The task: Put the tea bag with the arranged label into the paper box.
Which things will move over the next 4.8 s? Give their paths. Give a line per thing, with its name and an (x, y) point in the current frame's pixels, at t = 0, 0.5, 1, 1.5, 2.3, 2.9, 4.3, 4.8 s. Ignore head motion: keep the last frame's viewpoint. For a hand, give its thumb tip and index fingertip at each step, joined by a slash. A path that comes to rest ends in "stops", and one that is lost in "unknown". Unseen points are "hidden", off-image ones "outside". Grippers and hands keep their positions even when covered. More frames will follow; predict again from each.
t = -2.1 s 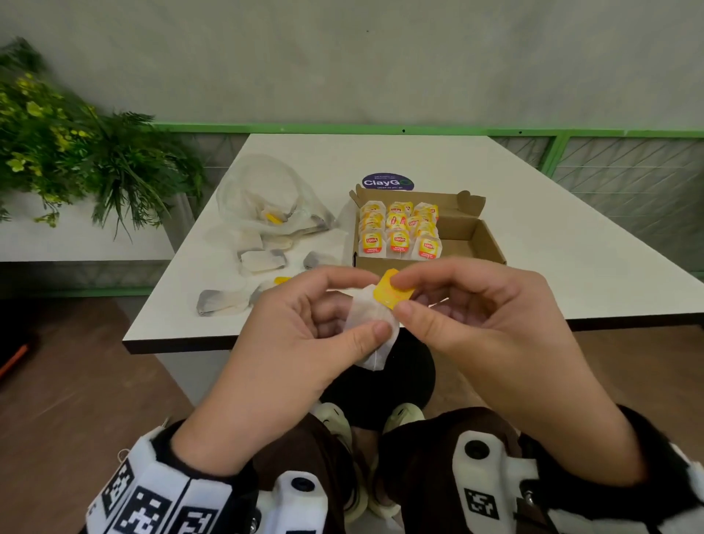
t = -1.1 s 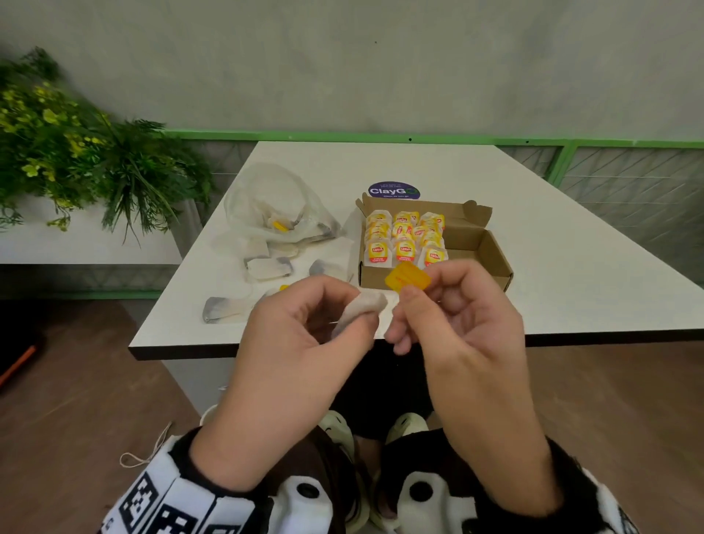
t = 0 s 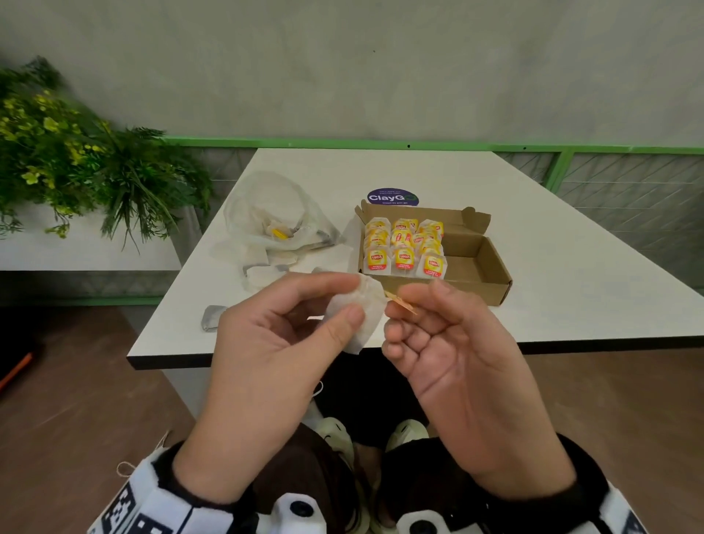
white tea bag with yellow label: (359, 312) (344, 345) (330, 341) (345, 332) (395, 298) (471, 242) (428, 236) (428, 236)
white tea bag with yellow label: (333, 262) (333, 262) (333, 262) (333, 262) (333, 262) (333, 262) (261, 308) (248, 286)
left hand: (369, 322)/(362, 287) (349, 353)/(356, 326) (344, 357)/(342, 319) (349, 341)/(353, 330) (365, 330)/(370, 312) (293, 283)/(294, 274) (323, 308)/(326, 305) (297, 286)/(312, 283)
right hand: (418, 289)/(399, 295) (381, 319)/(362, 310) (360, 324)/(363, 327) (362, 309)/(376, 311) (382, 297)/(381, 278) (469, 243)/(464, 233) (329, 343)/(325, 321) (319, 287)/(316, 293)

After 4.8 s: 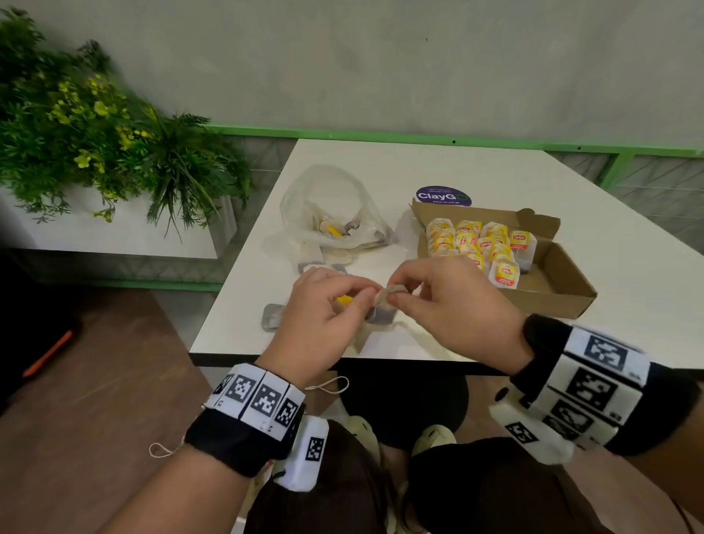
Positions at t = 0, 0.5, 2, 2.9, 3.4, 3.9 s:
white tea bag with yellow label: (385, 305) (526, 235) (398, 247) (437, 274) (421, 253) (418, 252)
white tea bag with yellow label: (274, 317) (345, 336) (357, 292) (363, 264) (360, 264) (377, 265)
left hand: (369, 291)/(385, 289) (357, 362)/(357, 334) (387, 286)/(390, 276) (364, 258)/(376, 269) (360, 257)/(372, 272) (352, 274)/(357, 263)
right hand: (390, 293)/(387, 299) (535, 221)/(541, 227) (402, 230)/(405, 238) (419, 257)/(398, 238) (376, 244)/(383, 256) (386, 259)/(382, 257)

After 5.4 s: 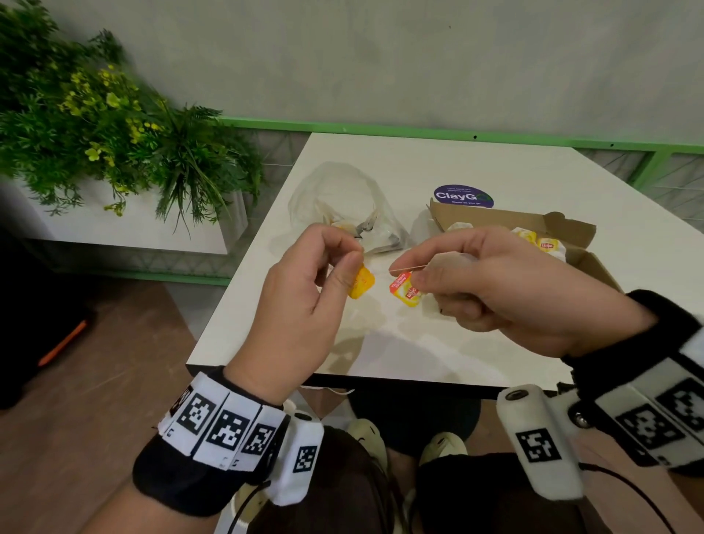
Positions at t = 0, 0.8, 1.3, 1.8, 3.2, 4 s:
white tea bag with yellow label: (449, 262) (450, 291) (460, 285) (392, 269) (443, 293) (460, 297)
white tea bag with yellow label: (405, 288) (407, 298) (418, 287) (399, 294) (363, 317) hidden
left hand: (354, 255)/(357, 255) (353, 262)/(358, 262) (358, 248)/(361, 252) (381, 264)/(381, 261) (356, 298)/(351, 320) (360, 324)/(336, 336)
right hand: (417, 283)/(399, 278) (415, 296)/(397, 291) (418, 274)/(410, 284) (395, 270)/(399, 290) (412, 304)/(407, 307) (445, 307)/(409, 292)

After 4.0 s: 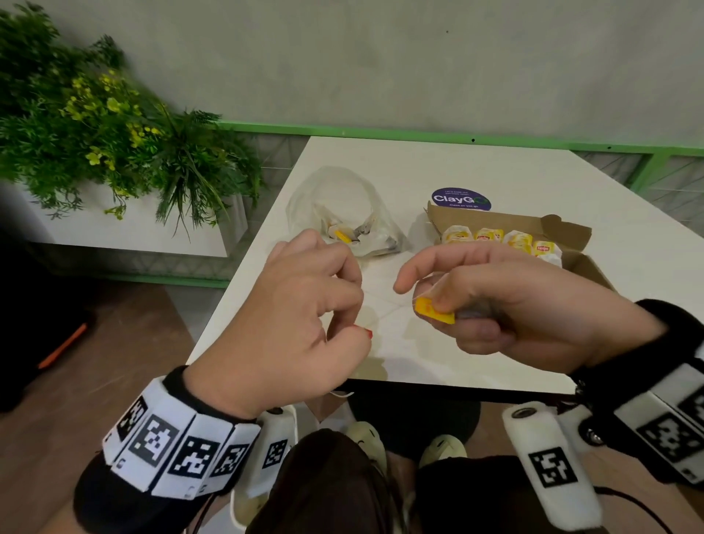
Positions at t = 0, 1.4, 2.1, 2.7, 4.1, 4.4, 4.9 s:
white tea bag with yellow label: (453, 299) (465, 285) (488, 269) (460, 284) (488, 292) (486, 275) (470, 282)
white tea bag with yellow label: hidden (416, 318) (398, 296) (407, 290) (412, 293) (411, 292) (415, 279)
left hand: (355, 326)/(332, 338) (404, 281)/(418, 289) (386, 282)/(399, 274) (395, 274)/(405, 264) (397, 286)/(405, 285) (390, 279)/(405, 285) (409, 287)/(417, 244)
right hand: (439, 309)/(403, 295) (415, 291)/(416, 295) (435, 271)/(428, 278) (418, 280)/(434, 294) (450, 249)/(446, 272) (437, 275)/(424, 272) (410, 284)/(422, 272)

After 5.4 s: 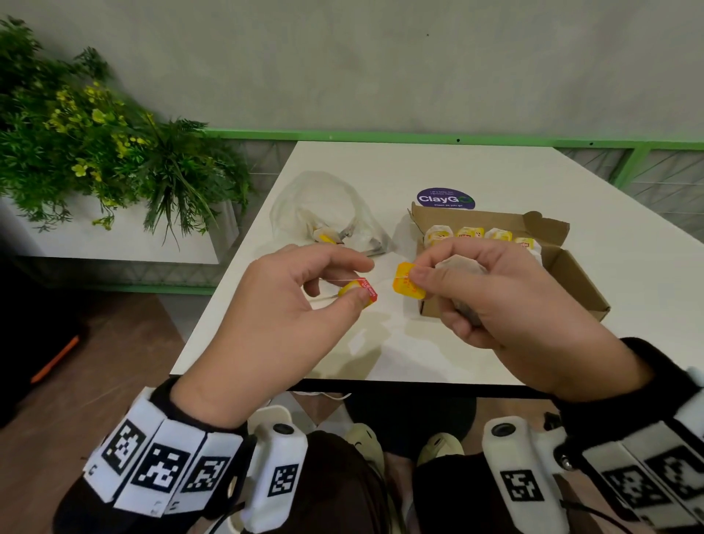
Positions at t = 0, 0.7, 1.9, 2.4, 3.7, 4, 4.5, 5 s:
white tea bag with yellow label: (462, 281) (468, 267) (469, 268) (475, 262) (462, 309) (454, 310) (445, 289) (443, 297)
white tea bag with yellow label: (359, 291) (364, 299) (373, 287) (355, 278) (411, 267) (392, 268) (369, 258) (348, 252)
left hand: (372, 291)/(379, 268) (366, 299)/(381, 265) (370, 286)/(367, 284) (355, 277)/(344, 266) (393, 312)/(384, 307) (382, 301)/(392, 291) (356, 260)/(382, 296) (341, 242)/(354, 297)
right hand: (416, 272)/(417, 280) (414, 263)/(406, 260) (410, 261)/(403, 266) (421, 274)/(401, 271) (425, 259)/(432, 284) (413, 258)/(412, 290) (378, 305)/(381, 271) (391, 297)/(383, 296)

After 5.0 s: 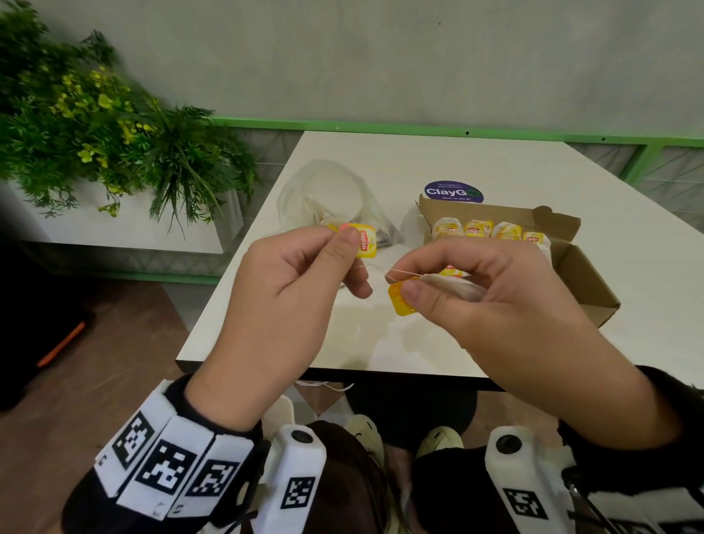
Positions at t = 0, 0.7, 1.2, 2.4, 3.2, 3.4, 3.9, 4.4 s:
white tea bag with yellow label: (454, 287) (463, 279) (480, 264) (449, 279) (457, 299) (451, 287) (466, 287) (473, 254)
white tea bag with yellow label: (359, 240) (401, 334) (375, 323) (292, 360) (375, 332) (373, 316) (370, 258) (423, 291)
left hand: (351, 230)/(363, 286) (363, 271)/(390, 262) (392, 291)/(393, 295) (343, 275)/(349, 235) (362, 335)/(365, 328) (362, 325)/(366, 318) (374, 278)/(388, 245) (441, 285)/(455, 305)
right hand: (401, 286)/(394, 285) (412, 280)/(406, 276) (439, 283)/(417, 277) (400, 270)/(399, 288) (418, 312)/(403, 319) (415, 295)/(398, 298) (453, 273)/(450, 279) (484, 242)/(448, 243)

